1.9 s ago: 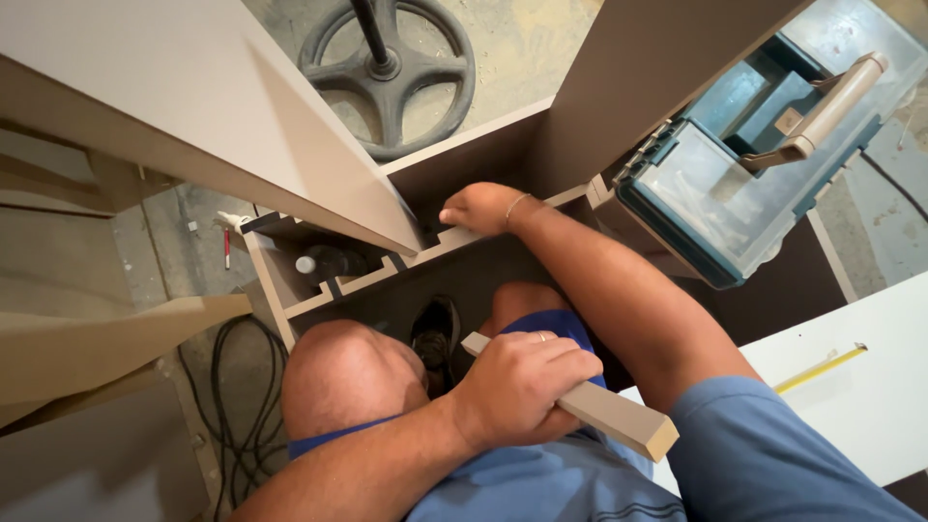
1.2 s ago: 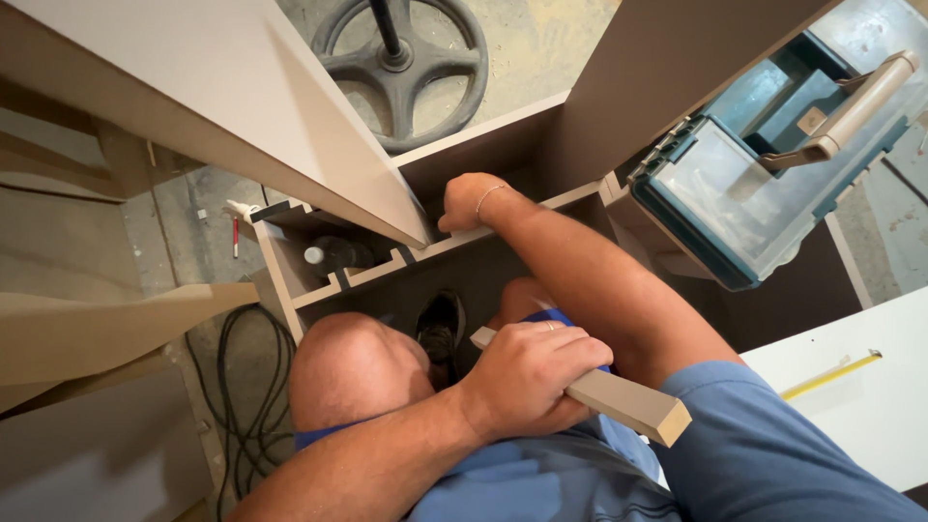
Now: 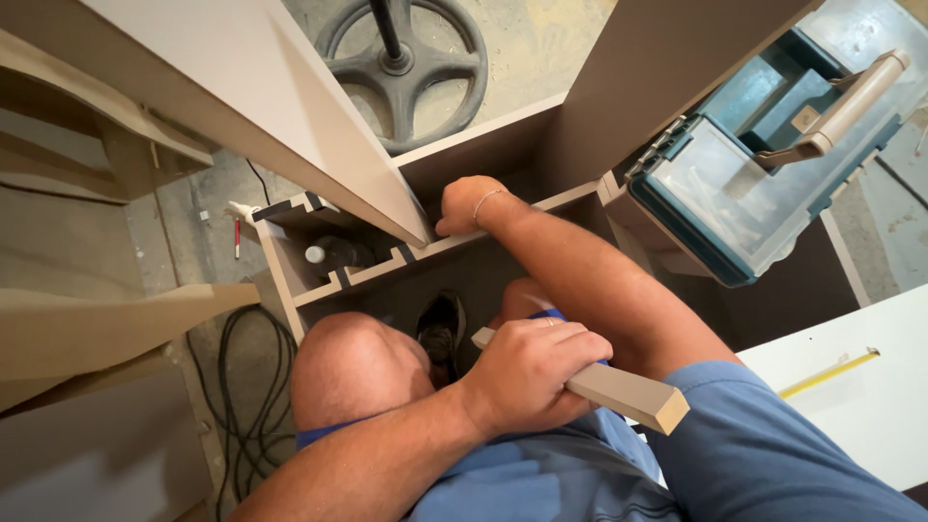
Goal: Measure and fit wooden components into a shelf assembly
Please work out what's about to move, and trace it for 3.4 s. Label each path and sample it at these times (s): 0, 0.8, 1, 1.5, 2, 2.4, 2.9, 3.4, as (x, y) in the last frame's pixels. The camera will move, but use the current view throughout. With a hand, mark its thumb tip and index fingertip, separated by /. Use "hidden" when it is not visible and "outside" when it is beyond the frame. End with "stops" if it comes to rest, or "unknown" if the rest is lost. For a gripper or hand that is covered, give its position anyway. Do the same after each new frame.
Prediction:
long beige wooden strip: (583, 380) (546, 306) (499, 300) (546, 272) (570, 270) (558, 289) (583, 265) (592, 276)
left hand: (607, 377)/(599, 365) (580, 313)/(568, 297) (500, 222)/(529, 256) (563, 255)/(567, 276) (570, 271)/(579, 296) (579, 283)/(594, 246) (551, 256)/(568, 261) (536, 246)/(549, 257)
right hand: (443, 228)/(458, 225) (435, 197)/(459, 202) (471, 158)/(475, 163) (574, 240)/(558, 209) (593, 267)/(595, 226) (654, 189)/(660, 165) (570, 264)/(563, 248) (642, 318)/(645, 250)

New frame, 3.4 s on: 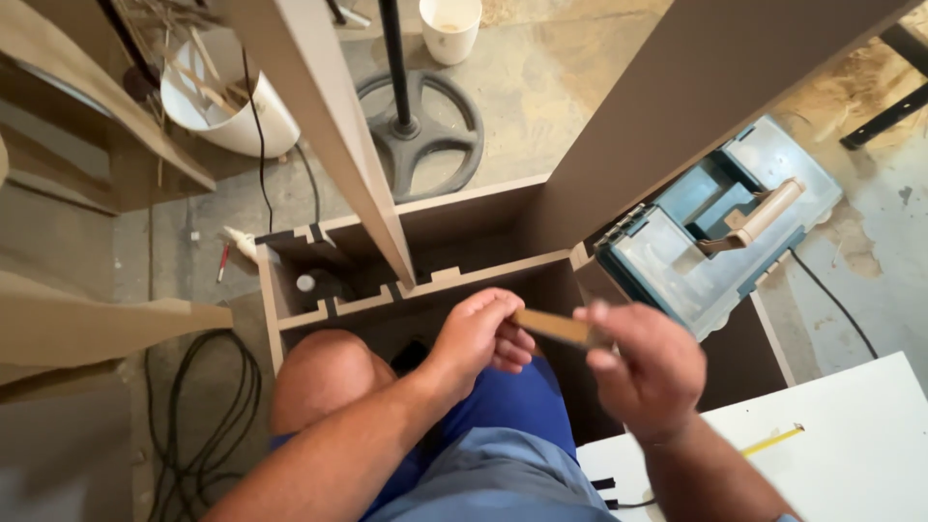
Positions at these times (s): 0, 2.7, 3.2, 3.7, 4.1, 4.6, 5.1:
long beige wooden strip: (558, 329) (440, 212) stops
right hand: (596, 361)/(601, 307) (428, 211)/(454, 219) (429, 219)/(448, 226) (420, 223)/(449, 230) stops

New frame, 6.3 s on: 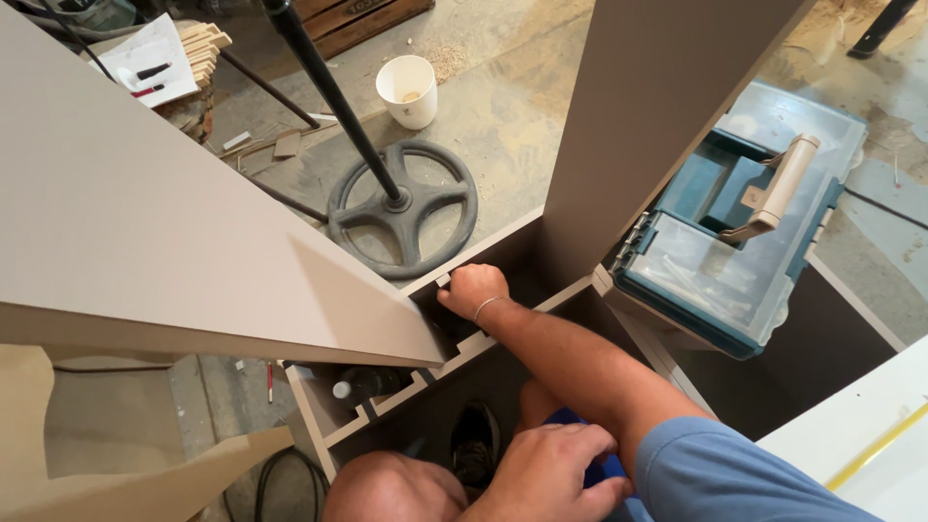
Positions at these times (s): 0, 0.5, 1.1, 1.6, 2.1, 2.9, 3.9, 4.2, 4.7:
right hand: (444, 291)/(463, 294) (436, 293)/(463, 294) (434, 293)/(464, 293) (457, 296)/(464, 284) (458, 286)/(462, 276) (451, 291)/(472, 291) (444, 299)/(473, 293) (480, 309)/(487, 307) (752, 459)/(773, 443)

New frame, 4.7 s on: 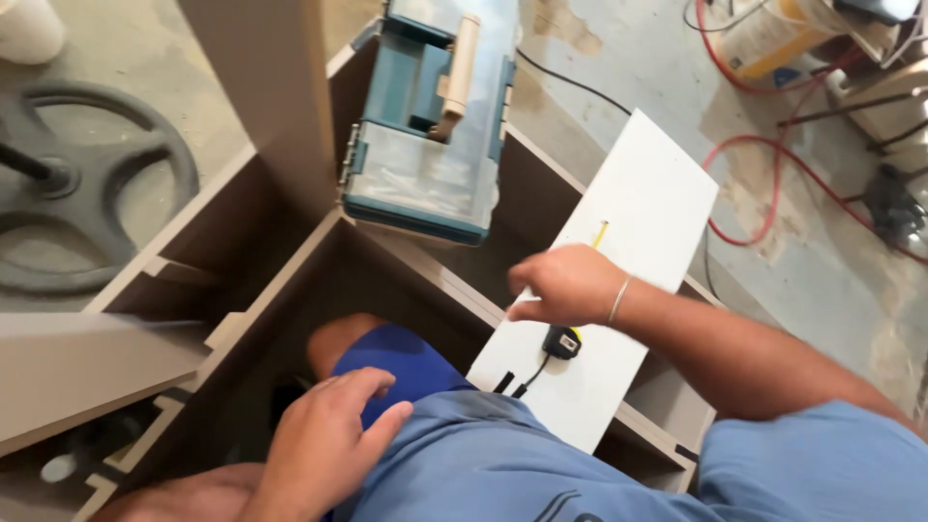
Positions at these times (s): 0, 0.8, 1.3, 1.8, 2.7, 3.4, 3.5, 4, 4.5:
yellow and black tape measure: (563, 342) (544, 375) outside (340, 334) (279, 277) (293, 279) stops
left hand: (406, 408)/(391, 390) (419, 394)/(405, 375) (375, 370)/(381, 371) (338, 385)/(335, 397) (236, 280)/(203, 294) (257, 298)/(226, 310) (259, 299)/(229, 310) (242, 303)/(231, 309) (247, 304)/(239, 307)
right hand: (509, 316)/(521, 295) (565, 339)/(585, 340) (495, 409)/(481, 406) (377, 295)/(359, 271) (314, 261)/(296, 254) (319, 259)/(301, 260) stops

